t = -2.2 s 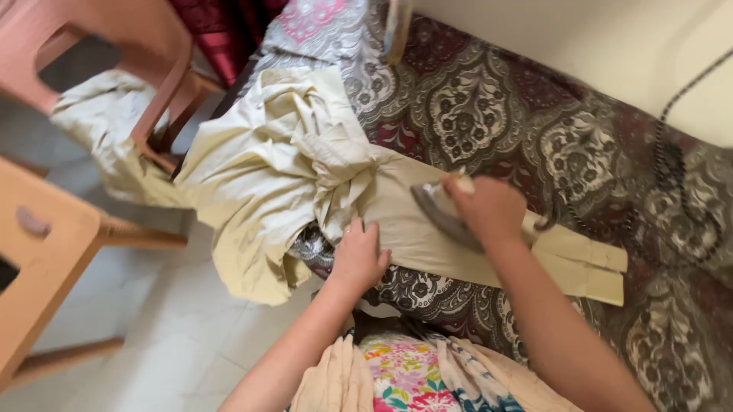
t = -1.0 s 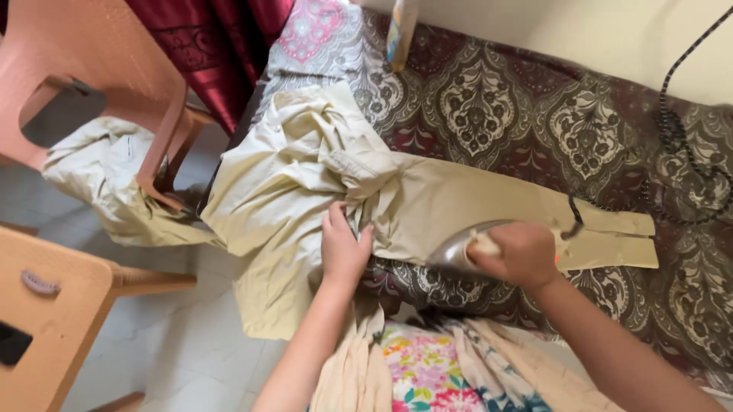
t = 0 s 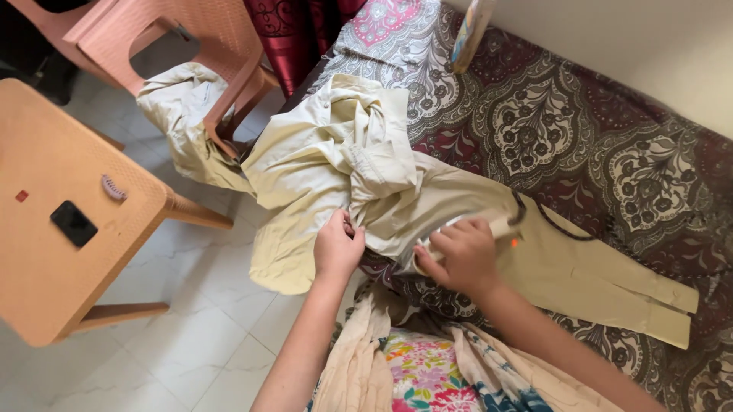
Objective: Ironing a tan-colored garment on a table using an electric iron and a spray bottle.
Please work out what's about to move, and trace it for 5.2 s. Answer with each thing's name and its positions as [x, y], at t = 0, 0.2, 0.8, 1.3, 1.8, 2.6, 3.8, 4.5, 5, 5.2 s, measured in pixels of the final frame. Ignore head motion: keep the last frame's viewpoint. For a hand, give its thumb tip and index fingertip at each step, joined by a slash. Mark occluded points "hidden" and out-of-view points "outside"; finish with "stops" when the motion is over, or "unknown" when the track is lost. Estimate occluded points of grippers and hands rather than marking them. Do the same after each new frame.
electric iron with cream handle: [460, 243] [463, 235] [456, 273] [436, 264] [433, 255] [476, 235] [466, 216] [415, 201] [439, 168] [421, 189]
tan long-sleeved shirt: [361, 189] [358, 187] [356, 181] [355, 190] [356, 188] [338, 183] [338, 180] [336, 174] [331, 168] [332, 166]
left hand: [362, 228]/[350, 223] [374, 229]/[354, 236] [354, 218]/[349, 227] [350, 213]/[343, 219] [351, 198]/[342, 198] [358, 223]/[364, 193] [376, 220]/[385, 201] [374, 203]/[383, 194] [368, 179]/[377, 170] [372, 171]/[382, 165]
right hand: [418, 249]/[435, 247] [428, 227]/[447, 228] [426, 275]/[458, 257] [400, 266]/[433, 246] [396, 260]/[428, 238] [446, 235]/[464, 232] [440, 218]/[457, 223] [387, 222]/[403, 219] [412, 172]/[430, 173] [397, 199]/[416, 199]

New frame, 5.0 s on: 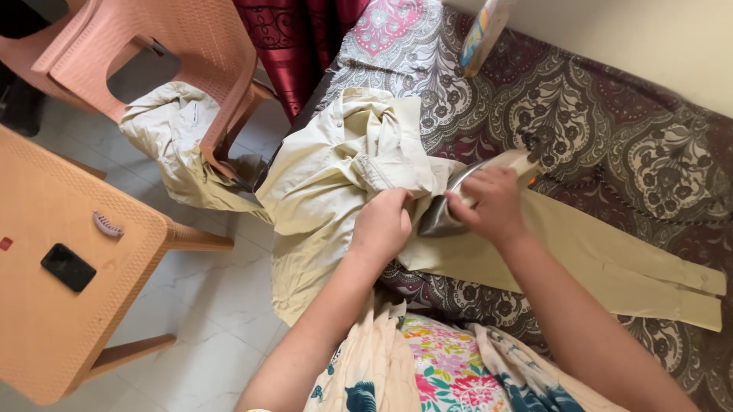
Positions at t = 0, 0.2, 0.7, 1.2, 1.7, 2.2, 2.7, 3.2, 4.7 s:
electric iron with cream handle: [475, 192] [461, 216] [549, 224] [546, 250] [505, 167] [548, 189] [575, 265] [599, 285] [702, 298]
tan long-sleeved shirt: [357, 197] [358, 195] [359, 193] [357, 184] [355, 182] [361, 183] [375, 178] [373, 183] [391, 178]
left hand: [400, 208]/[408, 198] [405, 199]/[413, 192] [415, 203]/[409, 172] [395, 189]/[389, 178] [395, 190]/[386, 179] [399, 193]/[394, 186] [431, 195]/[426, 189] [436, 202]/[427, 197] [489, 226]/[482, 189]
right hand: [447, 198]/[465, 197] [434, 228]/[454, 226] [544, 172]/[547, 195] [545, 210]/[545, 226] [470, 149]/[482, 166] [527, 151]/[530, 173] [558, 253]/[560, 255] [594, 256]/[604, 277] [698, 275]/[682, 295]

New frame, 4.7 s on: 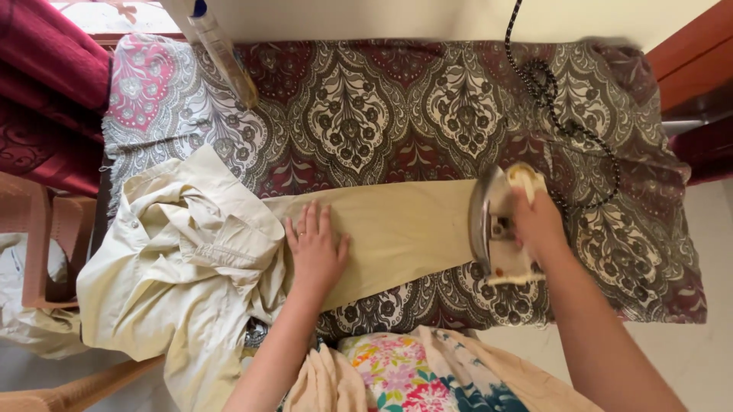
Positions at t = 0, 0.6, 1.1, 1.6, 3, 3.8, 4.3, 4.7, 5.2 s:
electric iron with cream handle: [506, 225] [449, 213] [464, 236] [359, 126] [395, 80] stops
tan long-sleeved shirt: [218, 254] [218, 254] [208, 265] [216, 273] [228, 347] outside outside outside outside
left hand: [346, 235]/[323, 204] [343, 226]/[325, 198] [276, 254]/[249, 237] [280, 256]/[265, 248] [171, 374]/[172, 378] outside outside outside outside
right hand: [516, 188]/[518, 206] [443, 182]/[454, 192] [457, 214]/[473, 222] [362, 111]/[371, 126] [439, 291]/[422, 248] outside/[326, 393] outside outside [365, 400]/[389, 346]

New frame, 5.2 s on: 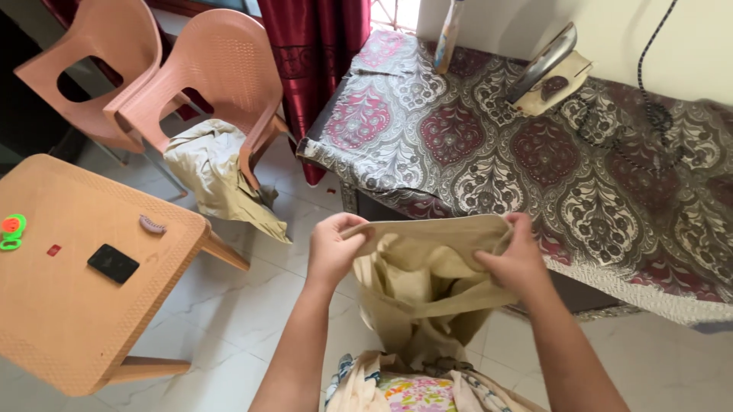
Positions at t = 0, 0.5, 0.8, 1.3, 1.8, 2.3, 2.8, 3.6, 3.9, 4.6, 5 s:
tan long-sleeved shirt: [429, 280] [435, 263] [451, 254] [415, 236] [449, 171] [409, 185] [413, 208] [402, 195] stops
spray bottle with white and blue nozzle: [448, 32] [448, 32] [448, 32] [448, 32] [448, 32] [448, 32] [448, 32] [448, 32] [453, 30] [564, 193] [587, 220]
left hand: [368, 234]/[370, 229] [372, 194]/[379, 190] [392, 171]/[390, 178] [342, 169]/[345, 166] [457, 37]/[456, 21] [440, 92]/[440, 91] [445, 137]/[440, 122] [470, 183]/[437, 135] [476, 194]/[436, 146] [458, 192]/[421, 141] [463, 182]/[445, 160]
right hand: [477, 255]/[508, 219] [525, 255]/[518, 248] [558, 241]/[543, 245] [508, 262]/[506, 268] [543, 205]/[539, 219] [530, 197]/[535, 208] [523, 213]/[529, 203] [450, 52]/[466, 32] [444, 30]/[474, 8] [536, 203]/[535, 190] [555, 213]/[551, 214]

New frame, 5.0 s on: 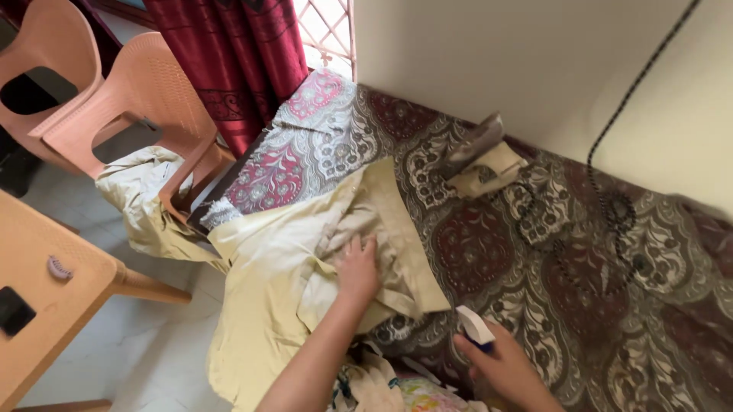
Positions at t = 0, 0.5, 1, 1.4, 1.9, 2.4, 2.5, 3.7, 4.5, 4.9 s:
tan long-sleeved shirt: [321, 269] [321, 269] [321, 269] [321, 269] [321, 269] [321, 269] [321, 269] [321, 269] [310, 304] [310, 348]
spray bottle with white and blue nozzle: [483, 360] [480, 359] [459, 328] [439, 303] [419, 255] [427, 255] [436, 265] [472, 401] [569, 304] [590, 286]
left hand: [385, 264]/[372, 234] [390, 277]/[382, 248] [383, 281]/[381, 250] [363, 270]/[365, 236] [373, 269]/[369, 239] [376, 269]/[376, 233] [376, 269]/[376, 232] [409, 352]/[401, 283] [390, 308]/[390, 292] [371, 341]/[369, 324]
right hand: [457, 337]/[463, 328] [452, 322]/[460, 325] [434, 289]/[437, 302] [419, 260]/[425, 273] [395, 206]/[405, 218] [399, 206]/[407, 209] [407, 218]/[415, 224] [452, 385]/[459, 379] [548, 294]/[595, 275] [569, 297]/[634, 279]

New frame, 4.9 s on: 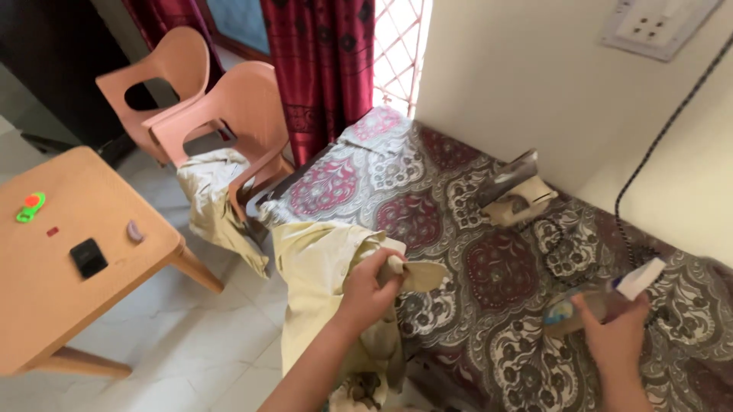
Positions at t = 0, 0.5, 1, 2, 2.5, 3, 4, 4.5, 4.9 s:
tan long-sleeved shirt: [341, 292] [308, 336] [283, 341] [375, 264] [362, 271] [364, 264] stops
spray bottle with white and blue nozzle: [598, 300] [604, 323] [604, 323] [604, 323] [571, 305] [485, 350] [477, 319] [466, 270] [463, 239]
left hand: [401, 275]/[401, 261] [308, 297]/[312, 281] [219, 296]/[228, 284] [429, 183]/[423, 179] [419, 287]/[418, 251] [420, 299]/[414, 266] stops
right hand: [576, 300]/[639, 293] [362, 314]/[376, 261] [348, 332]/[348, 337] [469, 331]/[471, 314] [561, 282]/[590, 272] [463, 328]/[468, 331] [456, 257]/[458, 273] [437, 212]/[443, 227] [435, 183]/[441, 198]

